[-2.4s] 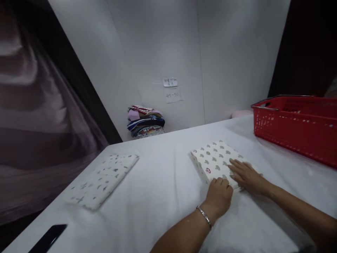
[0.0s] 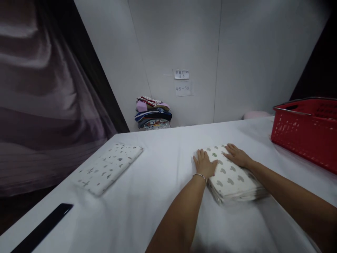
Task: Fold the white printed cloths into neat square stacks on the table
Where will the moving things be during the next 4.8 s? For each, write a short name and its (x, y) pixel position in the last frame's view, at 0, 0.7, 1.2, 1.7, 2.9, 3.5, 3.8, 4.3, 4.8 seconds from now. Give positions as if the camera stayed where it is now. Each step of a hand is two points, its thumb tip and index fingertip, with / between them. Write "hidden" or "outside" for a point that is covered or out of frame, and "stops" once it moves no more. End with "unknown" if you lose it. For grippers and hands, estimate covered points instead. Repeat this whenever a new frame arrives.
folded white mushroom-print cloth: (229, 172) (231, 171) (233, 171) (233, 171) (215, 167) (211, 169) stops
left hand: (218, 160)/(206, 151) (214, 165)/(202, 161) (216, 169)/(204, 162) (217, 172)/(213, 172) (197, 167)/(187, 164) (200, 183)/(190, 171) (201, 186)/(187, 169) (201, 185)/(189, 165) (201, 185)/(197, 172)
right hand: (225, 154)/(224, 147) (247, 163)/(249, 169) (250, 166)/(249, 172) (247, 164)/(246, 173) (228, 167)/(231, 161) (200, 176)/(197, 166) (195, 157)/(193, 151) stops

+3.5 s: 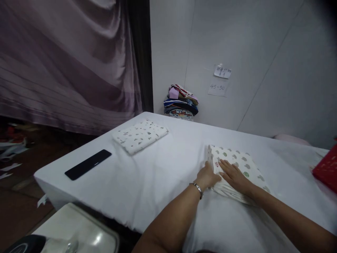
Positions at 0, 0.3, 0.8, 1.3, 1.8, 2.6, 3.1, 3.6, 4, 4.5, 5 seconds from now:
left hand: (221, 179)/(211, 165) (221, 182)/(208, 162) (221, 181)/(212, 159) (222, 181)/(219, 169) (222, 181)/(219, 169) (224, 181)/(220, 169) (229, 182)/(220, 166) (227, 184)/(220, 166) (228, 183)/(219, 166) (226, 182)/(219, 166) (226, 181)/(219, 166)
right hand: (220, 173)/(217, 164) (219, 155)/(217, 149) (216, 153)/(214, 148) (217, 153)/(215, 148) (221, 163)/(218, 156) (258, 189)/(251, 179) (241, 191)/(234, 187) (241, 195)/(235, 190) (241, 193)/(235, 190) (233, 191)/(227, 186) (232, 189)/(229, 190)

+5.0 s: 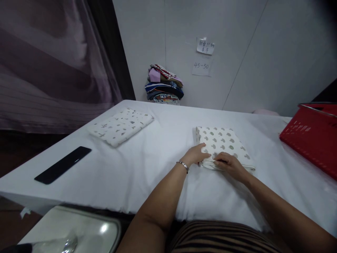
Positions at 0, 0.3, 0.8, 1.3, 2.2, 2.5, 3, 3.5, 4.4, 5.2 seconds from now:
right hand: (216, 161)/(214, 163) (215, 161)/(212, 163) (212, 164)/(209, 161) (210, 160)/(207, 161) (235, 167)/(228, 162) (246, 165)/(239, 161) (245, 165)/(241, 165) (236, 164)/(232, 165) (230, 152)/(227, 148) (198, 139)/(198, 133)

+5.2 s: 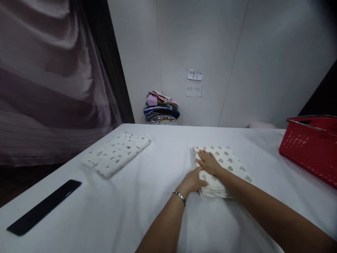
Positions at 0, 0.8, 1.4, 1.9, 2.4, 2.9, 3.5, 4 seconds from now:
left hand: (206, 185)/(205, 169) (208, 186)/(205, 169) (208, 185)/(205, 169) (210, 186)/(205, 169) (209, 186)/(206, 170) (209, 187)/(208, 173) stops
right hand: (197, 161)/(196, 153) (215, 155)/(215, 150) (228, 155)/(229, 149) (241, 171)/(245, 163) (203, 161)/(199, 153) (198, 160)/(195, 153) (200, 157)/(198, 151) (201, 155)/(199, 150)

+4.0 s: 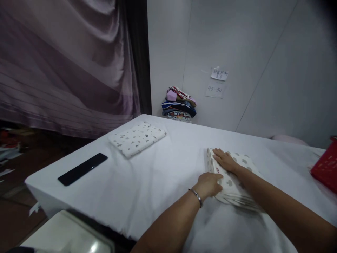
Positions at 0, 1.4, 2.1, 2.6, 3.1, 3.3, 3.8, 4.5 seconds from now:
folded white mushroom-print cloth: (235, 176) (232, 172) (234, 178) (237, 183) (231, 183) (233, 184) (232, 183) (250, 185)
left hand: (222, 188)/(222, 177) (212, 171)/(208, 157) (212, 179)/(208, 170) (223, 167)/(216, 153) (220, 172)/(213, 158) (220, 172)/(214, 158) (209, 165)/(202, 157) (232, 193)/(225, 182)
right hand: (215, 156)/(213, 150) (263, 194)/(260, 185) (265, 206)/(266, 189) (243, 174)/(241, 158) (232, 168)/(233, 159) (227, 180)/(227, 167) (255, 183)/(256, 173) (259, 166)/(257, 156)

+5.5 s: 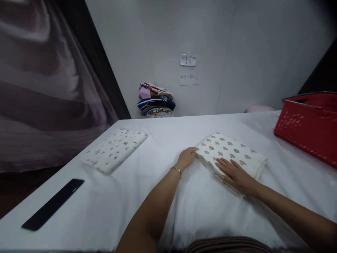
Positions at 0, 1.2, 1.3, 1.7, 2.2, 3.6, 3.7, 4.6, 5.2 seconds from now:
folded white mushroom-print cloth: (231, 159) (214, 155) stops
left hand: (192, 154)/(198, 150) (226, 184)/(223, 179) (226, 186)/(223, 182) (223, 182)/(222, 179) (221, 181)/(221, 180) (236, 169)/(239, 167) (239, 172)/(239, 170) (233, 178)/(237, 175) (235, 180)/(230, 166)
right hand: (221, 177)/(214, 164) (251, 156)/(247, 157) (250, 157)/(246, 159) (254, 163)/(248, 160) (257, 161)/(252, 161) (255, 166)/(250, 163) (254, 165)/(249, 162) (254, 166)/(245, 160) (237, 169)/(232, 158)

